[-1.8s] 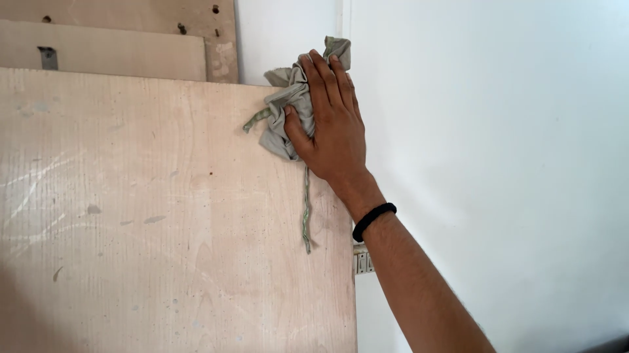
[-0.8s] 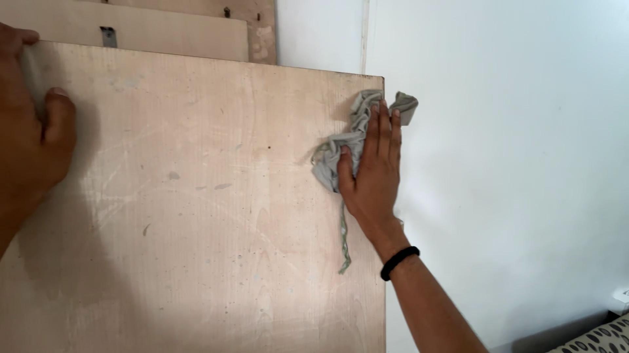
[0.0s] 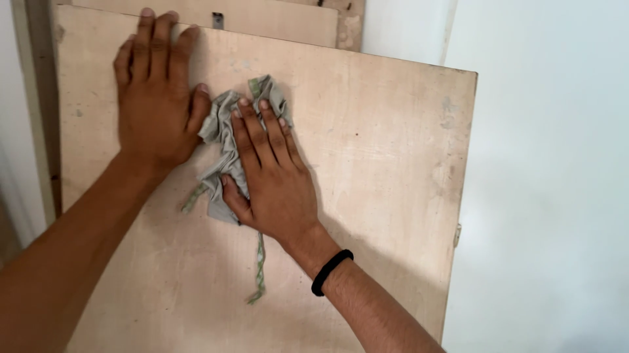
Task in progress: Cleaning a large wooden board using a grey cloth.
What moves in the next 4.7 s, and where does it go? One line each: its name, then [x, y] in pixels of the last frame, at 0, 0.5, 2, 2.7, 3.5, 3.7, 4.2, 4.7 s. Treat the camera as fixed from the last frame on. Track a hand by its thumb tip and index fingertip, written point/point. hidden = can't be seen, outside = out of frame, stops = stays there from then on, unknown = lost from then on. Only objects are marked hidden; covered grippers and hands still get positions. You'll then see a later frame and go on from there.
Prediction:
grey cloth: [242, 149] [278, 120] [453, 167] [421, 155] [396, 155] [429, 189] [416, 101] [442, 122]
left hand: [201, 86]/[186, 34] [203, 100]/[200, 38] [341, 129]/[339, 63] [341, 124]/[339, 63] [338, 117]/[340, 63] [339, 130]/[343, 72] [321, 130]/[341, 84] [320, 125]/[339, 72]
right hand: [226, 173]/[239, 113] [256, 141]/[277, 81] [432, 177]/[469, 134] [401, 169]/[438, 123] [367, 179]/[397, 129] [405, 195]/[443, 155] [402, 111]/[449, 71] [419, 135]/[463, 92]

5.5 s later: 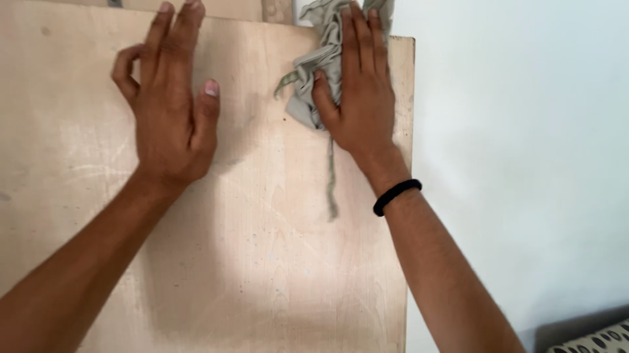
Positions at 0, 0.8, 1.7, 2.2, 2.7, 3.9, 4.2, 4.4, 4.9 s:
grey cloth: [333, 64] [375, 143] [330, 290] [342, 262] [296, 303] [232, 186] [215, 151] [264, 213] [247, 160]
left hand: [210, 80]/[191, 16] [208, 92]/[215, 39] [236, 87]/[240, 64] [236, 89]/[240, 68] [230, 102]/[236, 58] [216, 182]/[199, 135] [195, 166]/[202, 117] [266, 222]/[271, 172] [250, 178]/[254, 123]
right hand: [320, 70]/[347, 14] [360, 158]/[392, 111] [300, 315]/[324, 264] [324, 276]/[358, 233] [283, 324]/[303, 270] [286, 188]/[290, 138] [322, 126]/[342, 77] [318, 127]/[337, 79] [317, 132]/[335, 82]

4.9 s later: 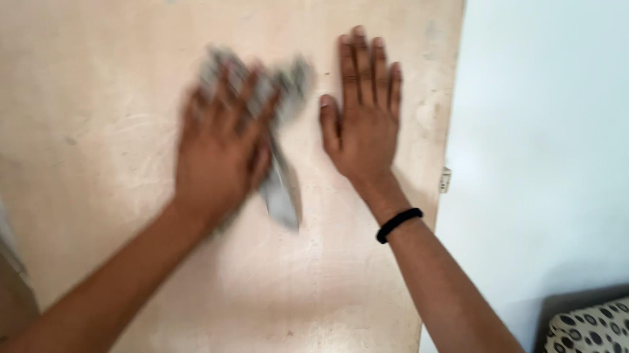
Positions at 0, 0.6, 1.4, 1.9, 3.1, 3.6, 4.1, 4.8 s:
grey cloth: [260, 118] [257, 90] [274, 215] [235, 188] [160, 115] [145, 100] [112, 95] [191, 155]
left hand: [264, 136]/[268, 81] [272, 125]/[273, 62] [275, 231]/[302, 191] [233, 199]/[239, 141] [182, 139]/[170, 74] [160, 125]/[153, 60] [205, 162]/[214, 104] [211, 188]/[210, 123]
right hand: [328, 92]/[348, 40] [331, 94]/[346, 39] [329, 95]/[343, 41] [331, 93]/[344, 41] [330, 101]/[342, 49] [265, 100]/[261, 41] [249, 110]/[238, 57] [248, 114]/[236, 57]

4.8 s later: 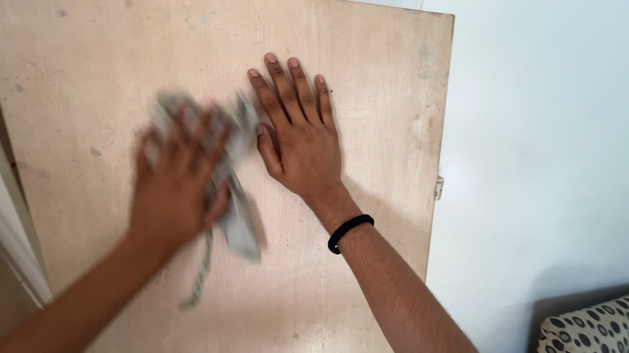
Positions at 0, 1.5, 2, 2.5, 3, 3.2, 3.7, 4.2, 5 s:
grey cloth: [211, 157] [139, 101] [173, 145] [224, 220] [205, 196] [215, 210] [234, 227] [179, 152] [227, 245]
left hand: [227, 186]/[229, 128] [170, 135]/[155, 69] [187, 168]/[183, 106] [238, 244]/[249, 193] [220, 223]/[217, 167] [225, 236]/[234, 182] [237, 242]/[242, 188] [199, 179]/[183, 121] [160, 189]/[128, 139]

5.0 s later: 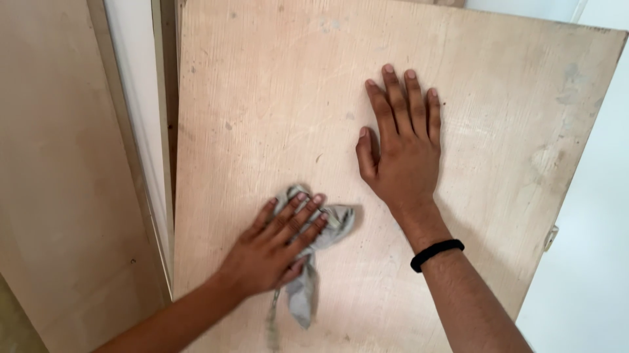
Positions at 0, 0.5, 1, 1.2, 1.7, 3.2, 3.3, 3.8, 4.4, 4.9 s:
grey cloth: [306, 233] [264, 132] [244, 71] [315, 209] [304, 168] [290, 126] [252, 78] [272, 119] [297, 153] [307, 202]
left hand: [264, 171]/[251, 124] [273, 156]/[262, 105] [266, 95]/[242, 37] [318, 225]/[327, 173] [308, 192]/[318, 144] [286, 150]/[298, 97] [268, 105]/[261, 49] [279, 154]/[285, 94] [295, 180]/[314, 121] [302, 229]/[328, 180]

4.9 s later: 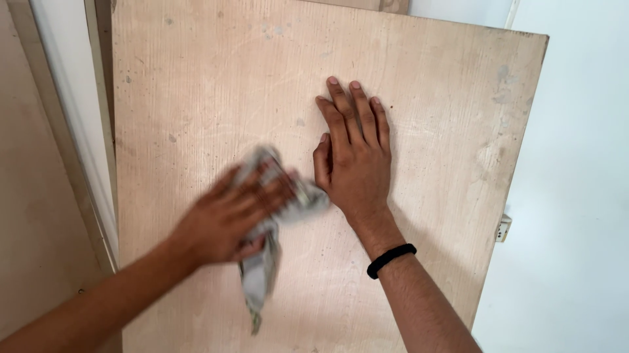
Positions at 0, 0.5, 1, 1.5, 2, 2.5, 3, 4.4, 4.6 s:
grey cloth: [270, 206] [299, 257] [322, 209] [356, 177] [356, 180] [370, 176] [350, 225] [396, 173] [341, 237]
left hand: [268, 234]/[289, 183] [298, 283]/[310, 235] [315, 240]/[313, 187] [271, 122]/[283, 73] [277, 47]/outside [295, 124]/[303, 67] [279, 221]/[309, 183] stops
right hand: [331, 136]/[323, 98] [336, 142]/[327, 110] [312, 234]/[325, 188] [369, 172]/[389, 126] [331, 190]/[379, 141] [348, 180]/[371, 130] [342, 237]/[344, 187] [375, 186]/[388, 141] [331, 253]/[316, 211]

